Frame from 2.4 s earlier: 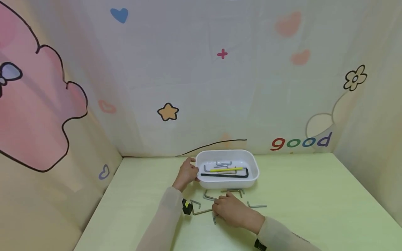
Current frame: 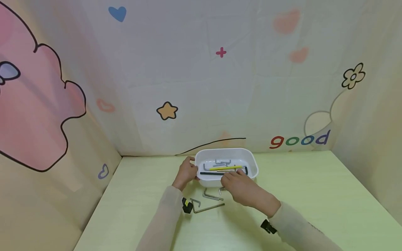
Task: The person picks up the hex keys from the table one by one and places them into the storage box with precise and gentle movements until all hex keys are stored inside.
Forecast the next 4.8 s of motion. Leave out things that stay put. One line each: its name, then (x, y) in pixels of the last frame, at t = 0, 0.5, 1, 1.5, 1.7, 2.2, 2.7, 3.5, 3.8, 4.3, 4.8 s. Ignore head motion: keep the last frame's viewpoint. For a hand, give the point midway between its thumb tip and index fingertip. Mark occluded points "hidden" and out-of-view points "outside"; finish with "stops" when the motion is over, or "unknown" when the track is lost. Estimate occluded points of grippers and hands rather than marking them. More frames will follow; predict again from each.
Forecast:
small silver hex key: (220, 190) (222, 179) (222, 168) (223, 163) (224, 163) (225, 166) (226, 171) stops
right hand: (228, 183) (228, 173) (229, 164) (230, 160) (230, 159) (231, 160) (228, 163) (224, 168) (224, 171) (227, 178) (231, 185)

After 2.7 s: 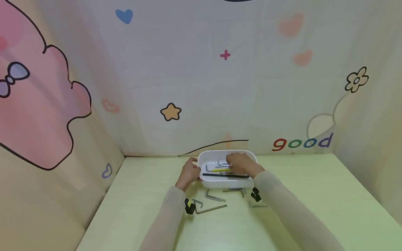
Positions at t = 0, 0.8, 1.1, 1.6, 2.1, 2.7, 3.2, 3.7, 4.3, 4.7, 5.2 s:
right hand: (230, 164) (227, 170) (226, 173) (229, 179) (233, 186) (245, 198) (251, 200) stops

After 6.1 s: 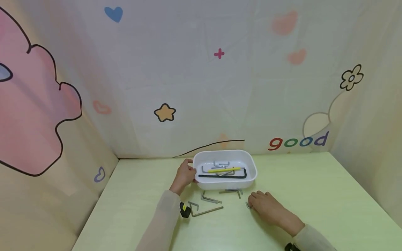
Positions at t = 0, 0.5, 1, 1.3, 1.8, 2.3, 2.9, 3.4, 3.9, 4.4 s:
medium silver hex key: (249, 206) (249, 207) (246, 205) (244, 200) (243, 193) (239, 181) (234, 170) (227, 162) (224, 157) (221, 157)
right hand: (251, 201) (251, 201) (248, 200) (245, 196) (244, 190) (242, 180) (236, 168) (230, 162) (225, 157) (223, 157)

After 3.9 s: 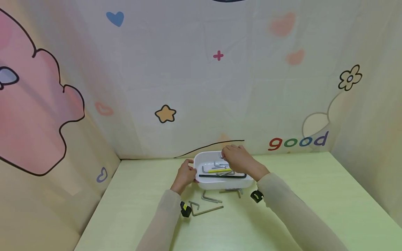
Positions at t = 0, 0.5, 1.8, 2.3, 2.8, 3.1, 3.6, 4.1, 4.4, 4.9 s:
medium silver hex key: (223, 157) (220, 157) (224, 174) stops
right hand: (225, 157) (223, 157) (223, 158) (219, 162) (217, 172) (214, 180) (212, 194) (208, 200) stops

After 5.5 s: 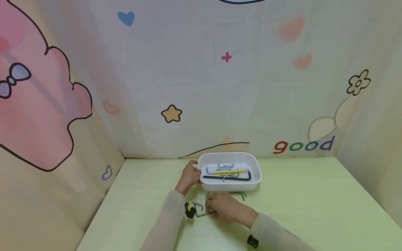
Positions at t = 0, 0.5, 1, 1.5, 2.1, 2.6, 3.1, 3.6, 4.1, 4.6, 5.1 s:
long steel hex key: (208, 213) (206, 214) (206, 214) (207, 215) (210, 216) (211, 216) (212, 217) (212, 216) (213, 217) (215, 217) (217, 215)
right hand: (212, 206) (211, 206) (212, 206) (214, 207) (218, 207) (219, 208) (221, 208) (219, 207) (220, 206) (225, 208) (228, 206)

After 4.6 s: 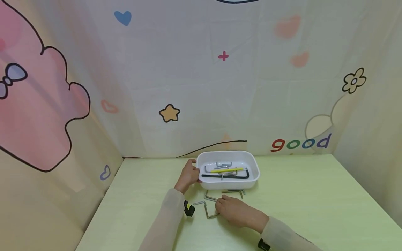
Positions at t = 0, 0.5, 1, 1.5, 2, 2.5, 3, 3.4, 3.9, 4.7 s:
long steel hex key: (214, 215) (215, 213) (218, 204) (220, 191) (223, 179) (223, 170) stops
right hand: (223, 206) (227, 204) (228, 197) (230, 186) (231, 176) (232, 167) (229, 163) (230, 162) (228, 161) (225, 163)

